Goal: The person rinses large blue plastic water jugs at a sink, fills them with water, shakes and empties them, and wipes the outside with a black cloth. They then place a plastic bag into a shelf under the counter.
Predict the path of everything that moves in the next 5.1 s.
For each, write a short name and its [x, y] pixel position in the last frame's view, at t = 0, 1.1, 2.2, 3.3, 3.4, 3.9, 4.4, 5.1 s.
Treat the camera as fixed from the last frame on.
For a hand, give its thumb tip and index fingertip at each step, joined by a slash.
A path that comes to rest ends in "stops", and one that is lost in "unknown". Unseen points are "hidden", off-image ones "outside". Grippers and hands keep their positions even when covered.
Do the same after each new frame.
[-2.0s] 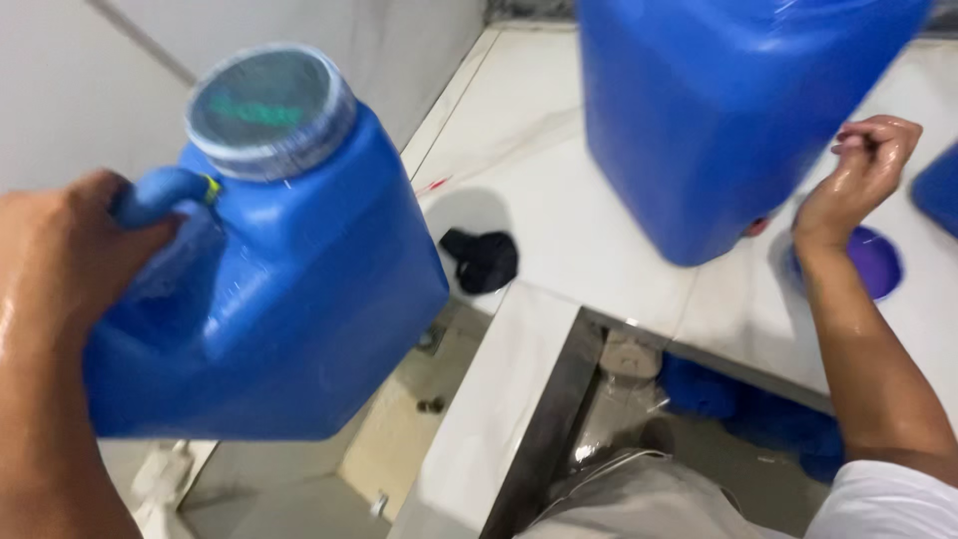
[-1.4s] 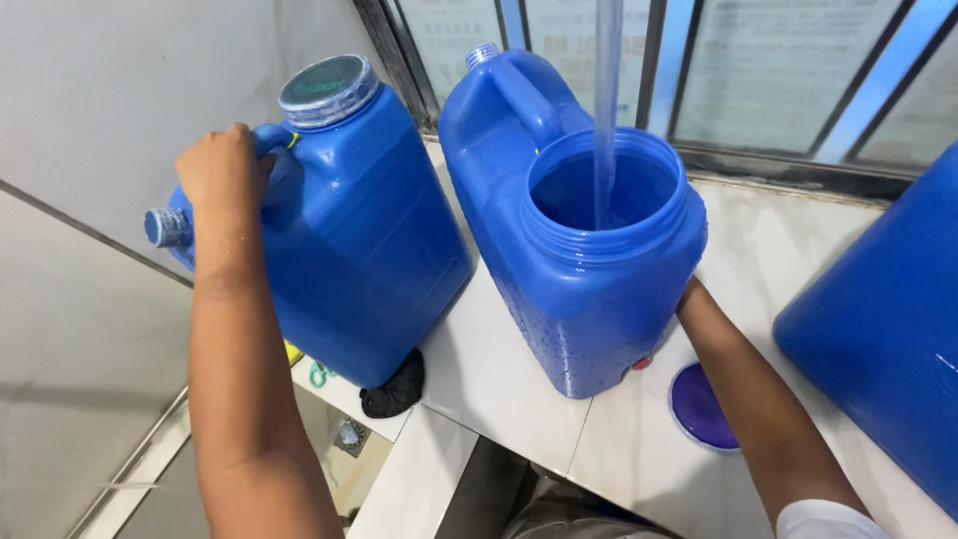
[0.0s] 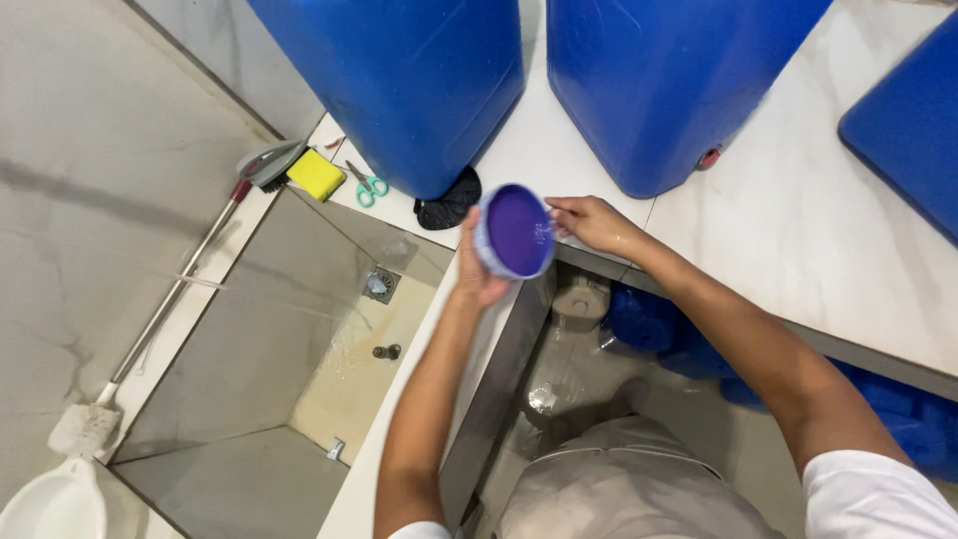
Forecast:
purple jug cap: [515, 231] outside outside outside outside outside stops
left hand: [467, 210]/[513, 205] outside outside outside outside outside outside outside
right hand: [551, 214]/[545, 199] [646, 56]/[637, 34] [668, 86]/[675, 24] [660, 14]/outside [657, 19]/outside [657, 7]/outside [661, 3]/outside [667, 64]/[663, 28]

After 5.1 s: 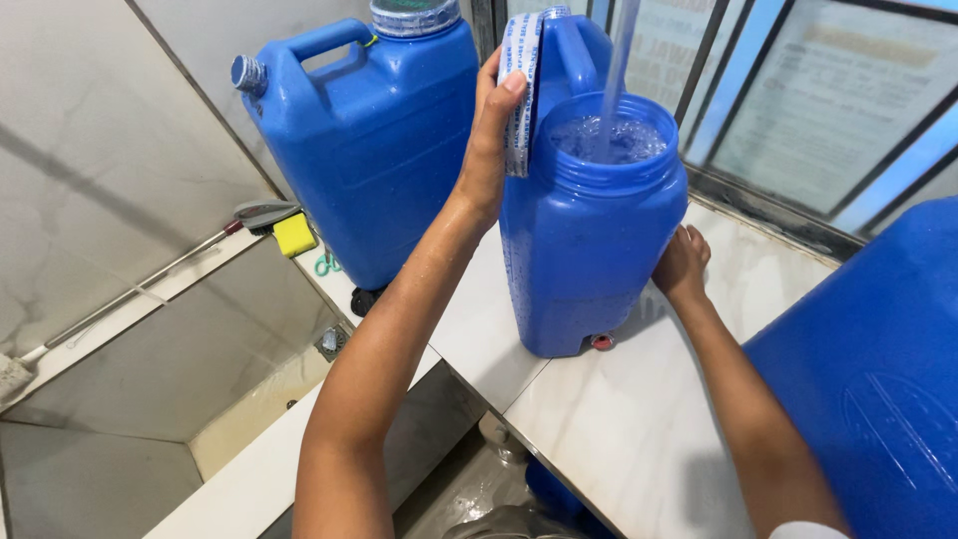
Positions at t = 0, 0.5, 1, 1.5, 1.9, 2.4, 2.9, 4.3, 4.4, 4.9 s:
purple jug cap: [521, 94] [526, 94] [525, 97] [540, 92] [612, 96] [577, 132] [597, 133] [613, 135] [608, 134] [618, 125]
left hand: [516, 91]/[503, 45] [516, 91]/[509, 46] [516, 92]/[515, 43] [534, 101]/[517, 48] [633, 143]/[593, 67] [649, 156]/[615, 118] [545, 110]/[517, 72] [549, 106]/[531, 77] [560, 128]/[522, 92] [628, 142]/[631, 103]
right hand: [647, 240]/[651, 210] [621, 233]/[636, 193] [628, 233]/[637, 198] [651, 276]/[677, 238] [710, 116]/[720, 88] [664, 139]/[629, 114] [676, 74]/[640, 76] [679, 93]/[653, 105] [685, 75]/[645, 86] [699, 118]/[701, 83]

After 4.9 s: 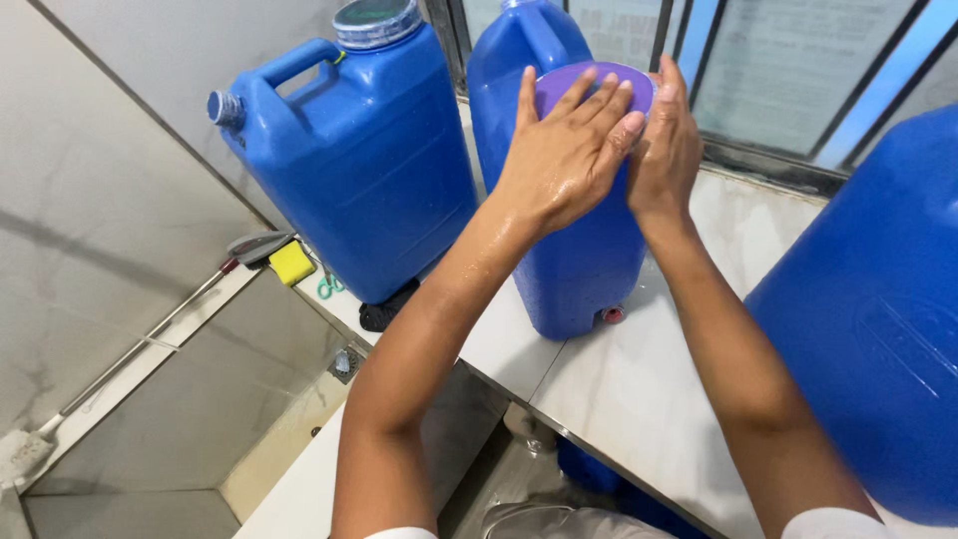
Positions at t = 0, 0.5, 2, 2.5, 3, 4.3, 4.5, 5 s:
blue water jug with purple cap: [569, 202] [569, 202] [573, 184] [571, 177] [550, 224] [536, 513] outside [505, 535]
purple jug cap: [594, 102] [620, 94] [568, 94] [558, 40] [531, 105] outside outside outside
left hand: [606, 117]/[602, 78] [337, 247]/[335, 265] [509, 52]/[542, 5] [562, 28]/[570, 9] [528, 50]/[516, 41] [440, 438]/[460, 431] [466, 476]/[475, 464] outside/[487, 537]
right hand: [671, 82]/[667, 49] [520, 271]/[502, 238] [637, 283]/[625, 282] [606, 236]/[596, 245] [606, 292]/[577, 278] outside outside outside

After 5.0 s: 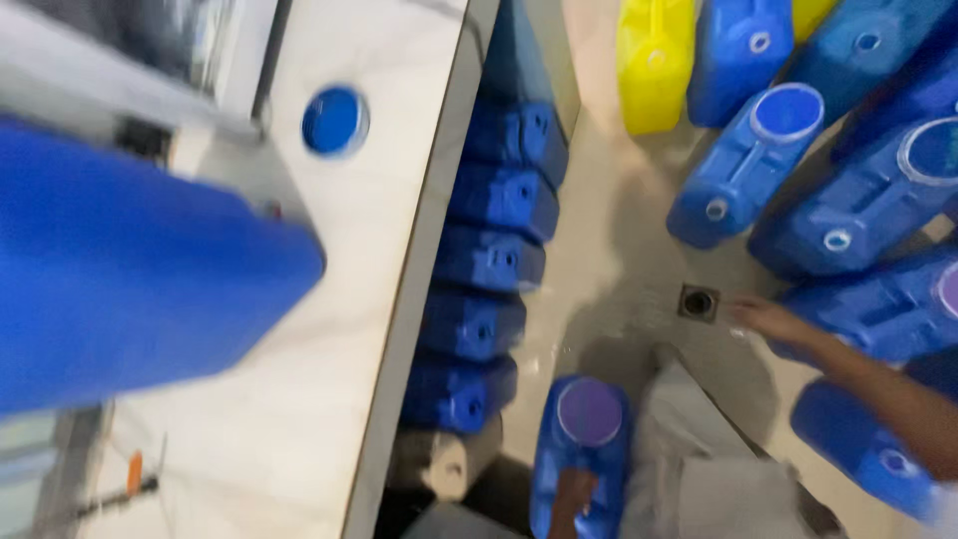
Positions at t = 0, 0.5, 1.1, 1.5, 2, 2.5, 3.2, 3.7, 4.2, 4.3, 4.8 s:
blue water jug with dark green cap: outside outside outside outside outside outside outside outside outside [159, 536] [169, 526]
dark green jug cap with blue inside: outside outside outside outside outside outside outside [226, 441] [268, 426] stops
blue water jug with purple cap: [581, 457] [586, 378] [662, 161] hidden hidden hidden hidden hidden hidden hidden hidden
purple jug cap: [590, 410] [587, 346] [663, 110] hidden hidden hidden hidden hidden hidden hidden hidden
left hand: [609, 465]/[598, 467] [613, 390]/[600, 383] [658, 175]/[650, 156] [84, 536]/[88, 495] outside outside [37, 529]/[49, 538] outside outside outside outside
right hand: [712, 322]/[700, 309] [865, 337]/[857, 335] [767, 199]/[757, 202] [431, 255]/[425, 266] [166, 501]/[198, 491] outside/[42, 493] [220, 471]/[129, 430] [281, 375]/[255, 360] [260, 367]/[252, 357] [221, 405]/[220, 398] [169, 448]/[168, 447]

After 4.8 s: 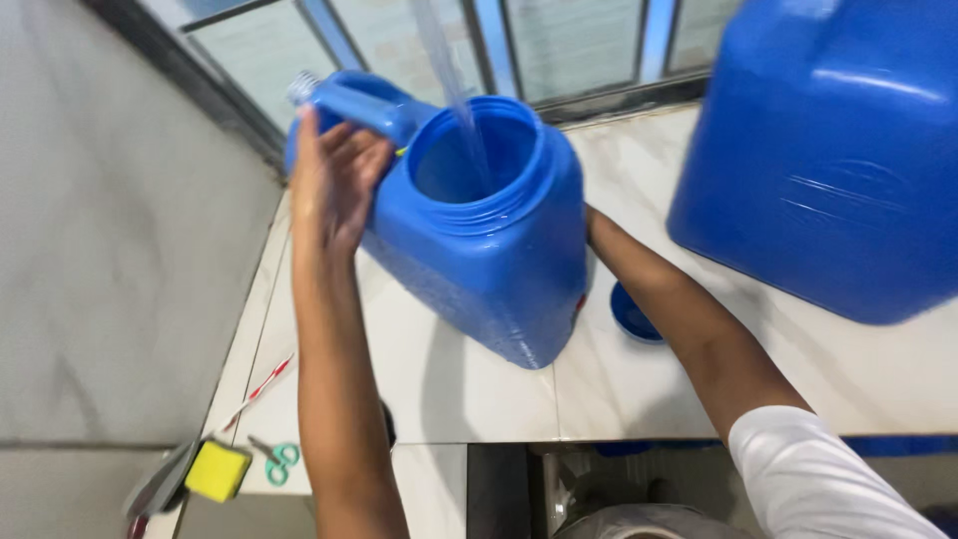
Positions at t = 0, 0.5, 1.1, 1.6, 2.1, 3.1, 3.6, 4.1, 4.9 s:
blue water jug with dark green cap: [472, 225] [434, 230] stops
left hand: [299, 95]/[354, 103] [600, 270]/[626, 252] [808, 364]/[828, 354] [670, 381]/[680, 365] [640, 421]/[638, 401] outside outside outside unknown
right hand: [506, 179]/[494, 172] [772, 282]/[730, 261] [761, 113]/[743, 105] [733, 119]/[719, 110] unknown

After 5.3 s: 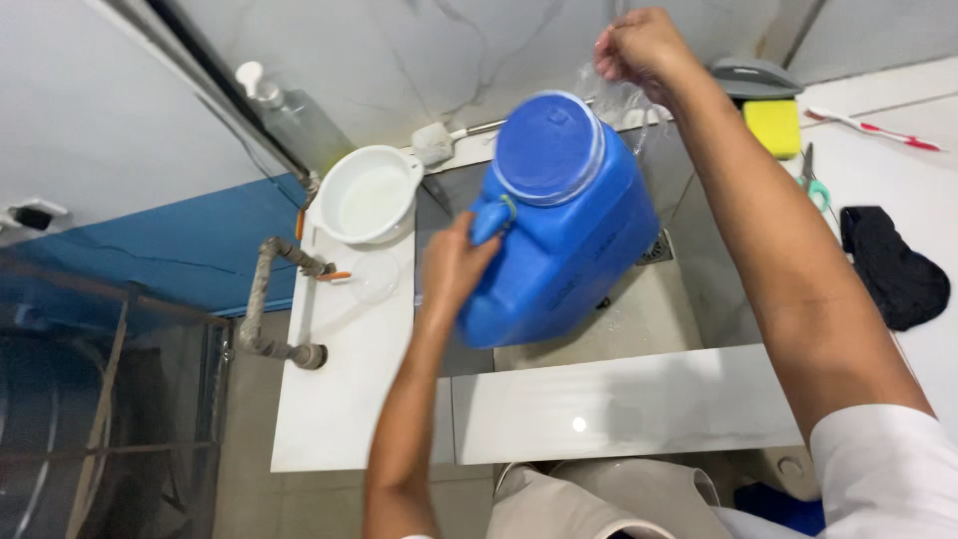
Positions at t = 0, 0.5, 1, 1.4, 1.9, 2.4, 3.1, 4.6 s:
blue water jug with blue cap: [557, 232] [580, 253] [633, 229] [635, 226] [591, 249] [607, 252] [596, 259] [627, 268]
blue jug cap with white rim: [549, 145] [592, 159] [709, 171] [709, 157] [625, 167] [687, 179] [676, 217] [584, 138]
left hand: [497, 236]/[475, 218] [570, 214]/[548, 201] [647, 181]/[635, 154] [641, 168]/[637, 133] [589, 219]/[567, 207] [612, 231]/[603, 211] [601, 234]/[594, 220] [620, 257]/[614, 247]
right hand: [601, 39]/[593, 49] [592, 125]/[584, 136] [619, 100]/[602, 116] [622, 103]/[606, 117] [612, 94]/[612, 103] [624, 179]/[664, 142] [617, 197]/[632, 187] [619, 102]/[614, 90]

